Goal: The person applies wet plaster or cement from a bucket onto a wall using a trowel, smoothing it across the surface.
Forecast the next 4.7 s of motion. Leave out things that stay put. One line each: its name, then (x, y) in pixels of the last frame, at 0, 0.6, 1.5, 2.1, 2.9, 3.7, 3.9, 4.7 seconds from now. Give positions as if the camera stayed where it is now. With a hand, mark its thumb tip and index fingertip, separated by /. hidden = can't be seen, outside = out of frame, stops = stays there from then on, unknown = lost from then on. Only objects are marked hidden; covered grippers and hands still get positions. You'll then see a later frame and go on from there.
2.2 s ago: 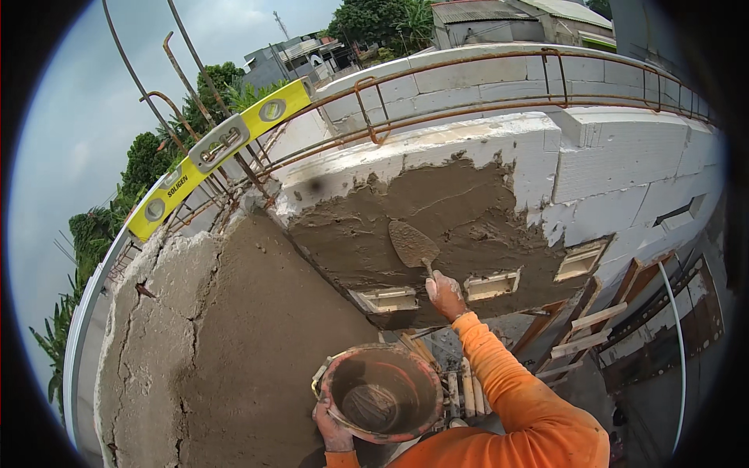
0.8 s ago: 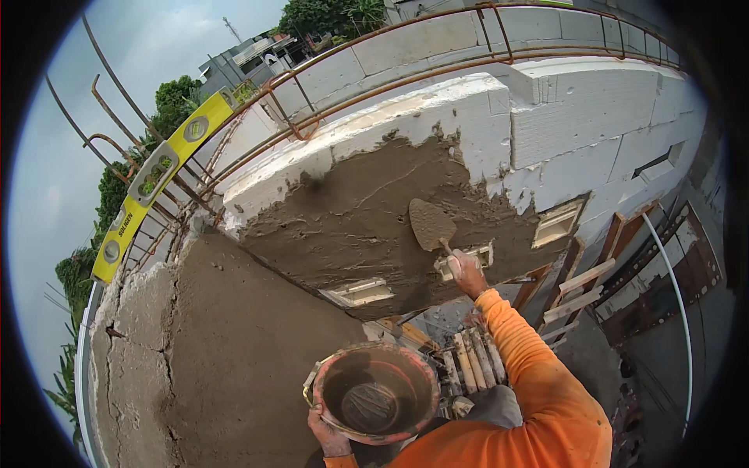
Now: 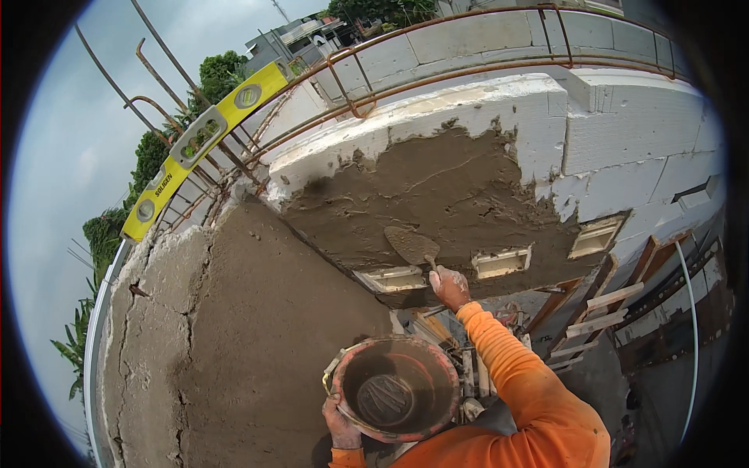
pointed steel trowel with wooden handle: (417, 249) (455, 252) (444, 269) (393, 227) (485, 361) (528, 353) (510, 378) (465, 371)
mortar-coated orange bucket with white grip: (393, 387) (400, 387) (397, 385) (401, 382) (454, 371) (538, 361) (524, 361) (449, 356)
left hand: (337, 397)/(341, 388) (352, 394)/(354, 391) (350, 392)/(352, 385) (362, 385)/(364, 382) (418, 363)/(422, 353) (501, 348)/(505, 340) (495, 344)/(502, 328) (401, 350)/(403, 349)
right hand: (434, 274)/(441, 277) (474, 281)/(484, 284) (467, 289)/(480, 289) (427, 245)/(441, 239) (517, 389)/(520, 378) (534, 383)/(540, 382) (529, 390)/(532, 387) (493, 383)/(492, 379)

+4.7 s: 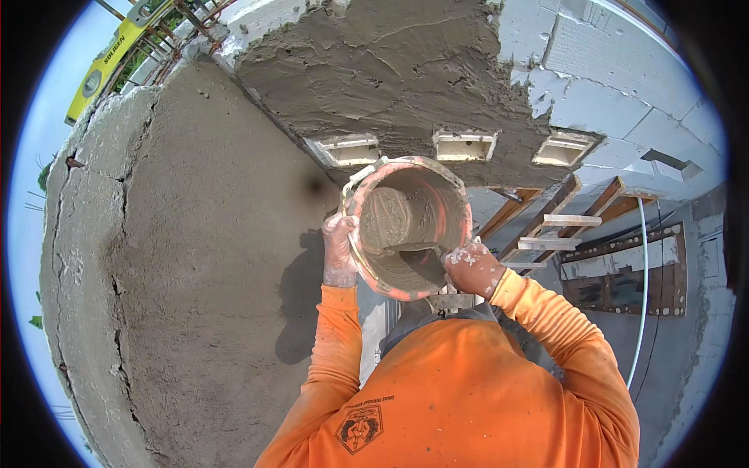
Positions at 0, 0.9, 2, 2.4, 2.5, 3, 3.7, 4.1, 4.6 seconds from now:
pointed steel trowel with wooden handle: (421, 249) (378, 223) (397, 241) (381, 237) (368, 214) (379, 192) (378, 181) (386, 226) (362, 249)
mortar-coated orange bucket with white grip: (406, 227) (376, 226) (387, 221) (372, 223) (373, 225) (372, 220) (368, 220) (376, 225) (359, 219)
left hand: (354, 217)/(356, 215) (315, 228)/(315, 210) (336, 218)/(337, 194) (324, 223)/(322, 197) (324, 225)/(322, 199) (333, 222)/(334, 208) (330, 220)/(332, 203) (344, 216)/(342, 224) (307, 237)/(306, 231)
right hand: (451, 267)/(450, 262) (407, 244)/(405, 237) (435, 259)/(433, 250) (424, 257)/(419, 245) (420, 248)/(416, 235) (408, 235)/(409, 223) (411, 210)/(410, 199) (419, 237)/(420, 230) (400, 250)/(404, 248)

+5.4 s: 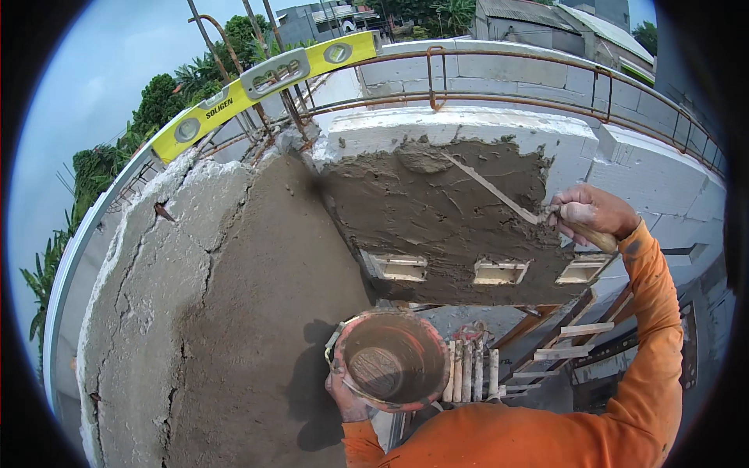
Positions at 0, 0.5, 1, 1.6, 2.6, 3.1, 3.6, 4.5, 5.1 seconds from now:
pointed steel trowel with wooden handle: (515, 206) (431, 198) (491, 202) (416, 186) (548, 360) (579, 377) (588, 368) outside outside
mortar-coated orange bucket with white grip: (389, 360) (390, 364) (382, 371) (382, 371) (431, 373) (504, 382) (562, 421) outside outside
left hand: (339, 370)/(343, 360) (337, 362)/(342, 355) (331, 367)/(335, 362) (332, 374)/(334, 369) (406, 359)/(407, 357) (491, 377)/(481, 380) (544, 410)/(540, 407) (513, 406)/(513, 399) (500, 446)/(498, 445)
right hand: (557, 212)/(555, 228) (449, 245)/(456, 232) (490, 233)/(497, 223) (426, 232)/(433, 229) (540, 382)/(539, 385) (565, 405)/(563, 411) (569, 402)/(565, 403) outside outside

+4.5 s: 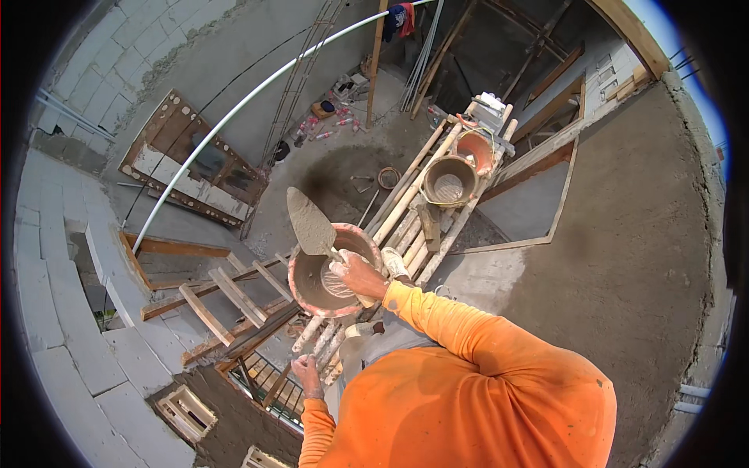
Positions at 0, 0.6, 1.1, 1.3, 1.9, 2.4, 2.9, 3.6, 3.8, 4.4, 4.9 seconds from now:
pointed steel trowel with wooden handle: (315, 228) (428, 165) (478, 139) (476, 135) (469, 145) (461, 168) (501, 191) (489, 201) (490, 210) (488, 213) (487, 196)
mortar-coated orange bucket with white grip: (335, 270) (437, 187) (466, 169) (466, 160) (458, 156) (451, 170) (452, 191) (457, 188) (460, 188) (457, 189) (453, 190)
left hand: (311, 357)/(307, 358) (346, 334)/(347, 337) (327, 323)/(327, 326) (331, 307)/(330, 311) (400, 192)/(394, 195) (423, 193)/(408, 195) (428, 196)/(421, 196) (438, 192)/(432, 188) (444, 187)/(442, 183) (437, 190)/(436, 187) (429, 192)/(428, 196)
right hand: (332, 269)/(335, 260) (443, 190)/(445, 187) (489, 161)/(489, 159) (487, 153)/(489, 156) (483, 161)/(485, 160) (471, 184)/(473, 178) (492, 202)/(491, 204) (490, 199)/(486, 201) (494, 202)/(490, 204) (494, 201)/(488, 204) (488, 199)/(481, 198)

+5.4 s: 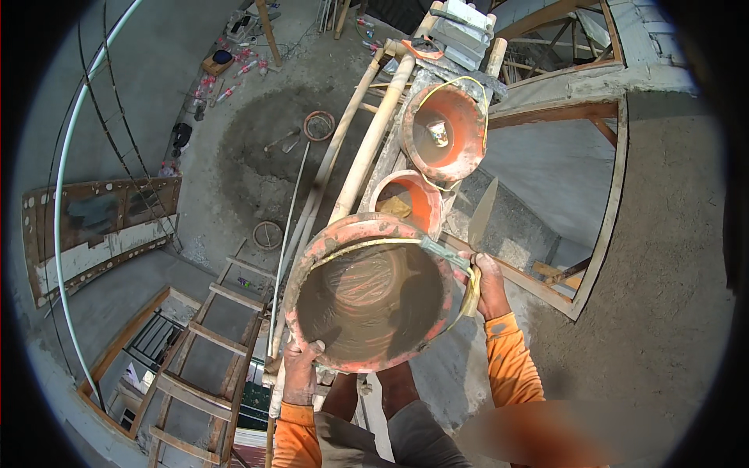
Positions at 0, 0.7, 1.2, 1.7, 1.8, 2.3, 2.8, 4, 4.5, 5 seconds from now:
pointed steel trowel with wooden handle: (481, 228) (460, 68) (518, 97) (638, 163) (655, 170) (651, 310) (616, 320) (582, 103) (480, 115) (453, 173)
mortar-coated orange bucket with white grip: (370, 292) (233, 381) (245, 360) (265, 281) (278, 257) (408, 109) (456, 153) (434, 159) stops
cement-lined bucket with yellow handle: (370, 288) (234, 379) (246, 358) (267, 280) (280, 256) (408, 112) (445, 152) (430, 164) stops
orange water bucket with yellow handle: (445, 132) (438, 131) (447, 135) (537, 181) (553, 204) (532, 298) (516, 312) (482, 125) (446, 137) (447, 139)
left hand: (320, 344)/(319, 333) (234, 421)/(238, 420) (240, 402)/(241, 400) (245, 344)/(243, 334) (256, 324)/(254, 314) (388, 150)/(387, 154) (411, 159)/(403, 160) (310, 426)/(304, 419) (345, 437)/(324, 428) (351, 450)/(332, 440)
right hand: (483, 251)/(473, 246) (456, 77)/(450, 84) (505, 100)/(500, 103) (627, 177)/(619, 187) (646, 198)/(638, 212) (632, 350)/(619, 355) (603, 356)/(589, 360) (566, 111)/(559, 116) (482, 146)/(475, 150) (465, 191)/(467, 200)

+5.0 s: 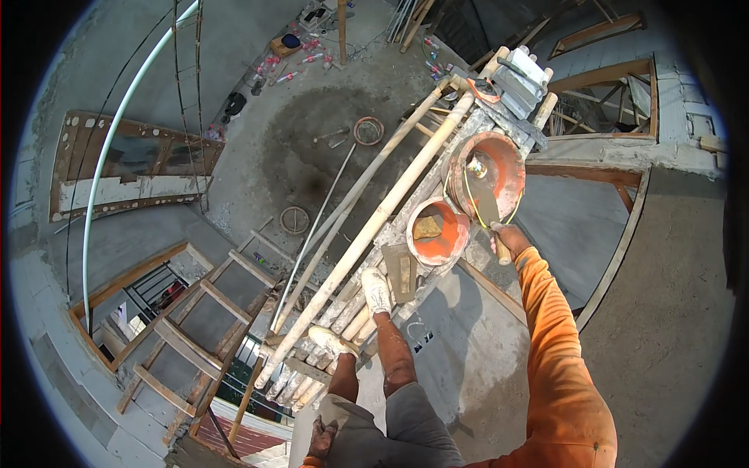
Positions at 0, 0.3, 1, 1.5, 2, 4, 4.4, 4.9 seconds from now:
long thin white pole: (310, 232) (310, 232) (310, 232) (271, 293) (283, 277) (217, 307) (225, 282) (233, 280)
left hand: (334, 427)/(319, 415) (330, 438)/(321, 431) (294, 404)/(293, 402) (268, 337)/(264, 334) (284, 324)/(278, 317) (205, 364)/(204, 357) (209, 368)/(207, 361) (226, 372)/(225, 366)
right hand: (492, 224)/(491, 232) (487, 211)/(496, 210) (383, 339)/(391, 325) (368, 298)/(372, 286) (368, 294)/(374, 281) (218, 314)/(220, 314) (232, 298)/(231, 295) (233, 296)/(228, 290)

